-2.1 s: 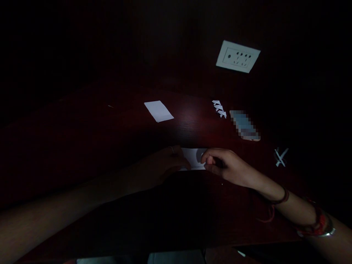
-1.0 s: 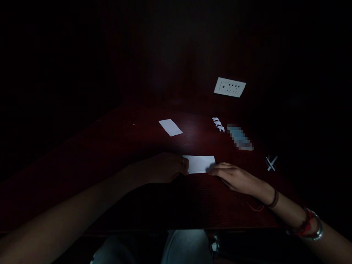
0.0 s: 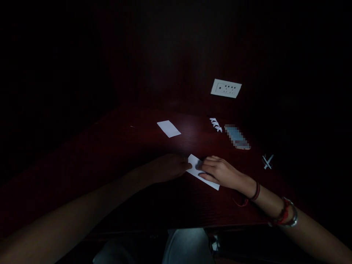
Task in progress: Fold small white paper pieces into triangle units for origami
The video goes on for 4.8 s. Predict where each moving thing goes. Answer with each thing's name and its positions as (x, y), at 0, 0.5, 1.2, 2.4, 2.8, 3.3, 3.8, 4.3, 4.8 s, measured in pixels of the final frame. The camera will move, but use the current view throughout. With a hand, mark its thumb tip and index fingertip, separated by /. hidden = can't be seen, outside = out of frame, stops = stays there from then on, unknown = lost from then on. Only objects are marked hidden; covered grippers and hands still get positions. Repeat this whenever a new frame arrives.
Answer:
white paper sheet: (200, 171) (194, 159) (199, 156) (201, 156) (199, 164) (202, 172) (205, 173) stops
left hand: (186, 171)/(190, 170) (188, 166)/(191, 165) (187, 158)/(187, 159) (191, 165)/(196, 159) (195, 173)/(201, 174) (195, 171)/(200, 161) (198, 173)/(200, 162) stops
right hand: (202, 177)/(200, 172) (200, 167)/(198, 168) (213, 159)/(214, 162) (206, 169)/(202, 160) (211, 158)/(205, 154) (205, 152)/(207, 157) (201, 154)/(204, 156) (202, 152)/(206, 156) (205, 154)/(209, 158)

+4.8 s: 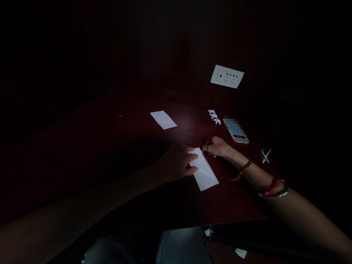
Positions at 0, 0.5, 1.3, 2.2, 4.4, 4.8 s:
white paper sheet: (203, 169) (203, 169) (201, 164) (224, 167) (199, 165) (199, 164)
thin white paper strip: hidden (210, 159) (224, 168) (271, 156) (268, 160) (268, 160)
left hand: (196, 169)/(197, 158) (197, 169)/(198, 158) (194, 163)/(193, 154) (219, 158)/(224, 153) (193, 162)/(201, 156) (190, 162)/(202, 157)
right hand: (204, 149)/(207, 153) (215, 157)/(217, 162) (240, 174)/(240, 177) (279, 149)/(279, 154) (213, 165)/(204, 159) (216, 166)/(206, 160)

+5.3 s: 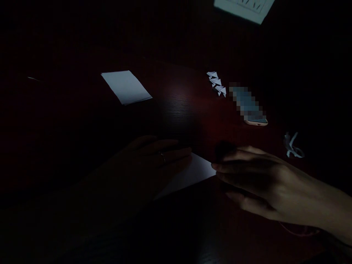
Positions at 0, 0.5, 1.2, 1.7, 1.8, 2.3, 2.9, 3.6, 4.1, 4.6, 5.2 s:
white paper sheet: (191, 173) (189, 176) (196, 173) (197, 173) (197, 172) (196, 174) (192, 175) (197, 167) (194, 213) (192, 197) (186, 195)
left hand: (167, 175)/(192, 164) (173, 167)/(189, 154) (166, 180)/(189, 166) (177, 186)/(188, 176) (177, 187)/(188, 176) (183, 197)/(189, 179) (168, 190)/(169, 180) (182, 170)/(179, 164) (176, 204)/(183, 205) (168, 185)/(167, 177) (161, 174)/(165, 178)
right hand: (234, 194)/(221, 182) (215, 177)/(198, 170) (212, 182)/(197, 169) (211, 180)/(198, 169) (211, 180)/(198, 169) (210, 179)/(197, 168) (209, 181)/(195, 161) (215, 172)/(206, 157) (218, 235)/(200, 219) (186, 183)/(179, 175) (189, 176)/(174, 180)

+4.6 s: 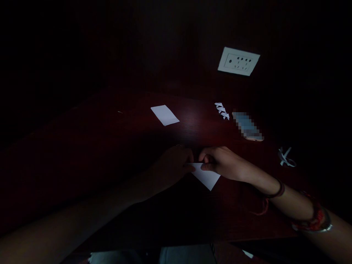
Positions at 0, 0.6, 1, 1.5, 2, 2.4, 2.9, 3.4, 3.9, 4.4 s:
white paper sheet: (207, 175) (204, 173) (205, 175) (203, 173) (202, 173) (201, 175) (200, 173) (205, 170) stops
left hand: (194, 168)/(193, 164) (190, 161)/(192, 164) (191, 165)/(193, 169) (183, 170)/(188, 173) unknown
right hand: (204, 168)/(200, 164) (205, 163)/(197, 165) (208, 165)/(199, 168) (206, 166)/(204, 170) (204, 166)/(199, 170) (204, 172)/(197, 174) (210, 169)/(211, 174) (198, 161)/(193, 152) (197, 150)/(190, 141) (196, 146)/(191, 140)

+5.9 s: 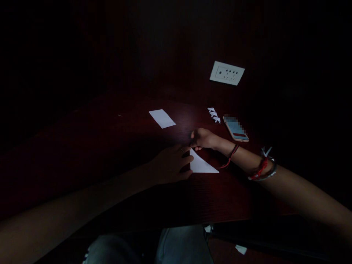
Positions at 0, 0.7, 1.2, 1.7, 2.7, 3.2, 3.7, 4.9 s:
white paper sheet: (200, 164) (201, 164) (202, 164) (204, 162) (204, 162) (204, 162) (203, 162) (207, 165)
left hand: (191, 171)/(192, 161) (193, 172)/(192, 161) (194, 173)/(193, 162) (194, 171)/(194, 161) (194, 171)/(195, 160) (194, 171)/(195, 160) (194, 171)/(195, 161) (201, 178)/(209, 167)
right hand: (193, 146)/(190, 139) (192, 148)/(188, 140) (191, 149)/(188, 147) (193, 147)/(192, 145) (195, 149)/(195, 139) (198, 149)/(198, 140) (201, 151)/(200, 140) (253, 143)/(251, 136)

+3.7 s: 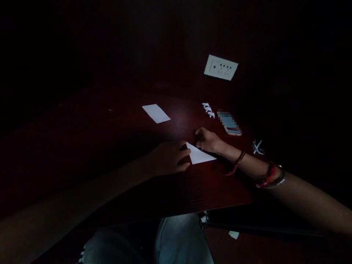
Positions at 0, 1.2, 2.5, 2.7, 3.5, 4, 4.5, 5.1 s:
white paper sheet: (198, 155) (202, 158) (200, 161) (199, 161) (203, 159) (203, 159) (203, 159) (190, 151)
left hand: (189, 164)/(190, 154) (195, 170)/(203, 159) (194, 169)/(201, 161) (194, 170)/(201, 162) (234, 152)/(230, 148) (236, 145)/(236, 142) (206, 167)/(214, 160) (191, 145)/(193, 132)
right hand: (196, 145)/(195, 135) (245, 136)/(243, 130) (198, 153)/(201, 155) (199, 153)/(200, 155) (257, 141)/(253, 143) (268, 142)/(263, 141) (245, 152)/(240, 148) (204, 146)/(203, 145)

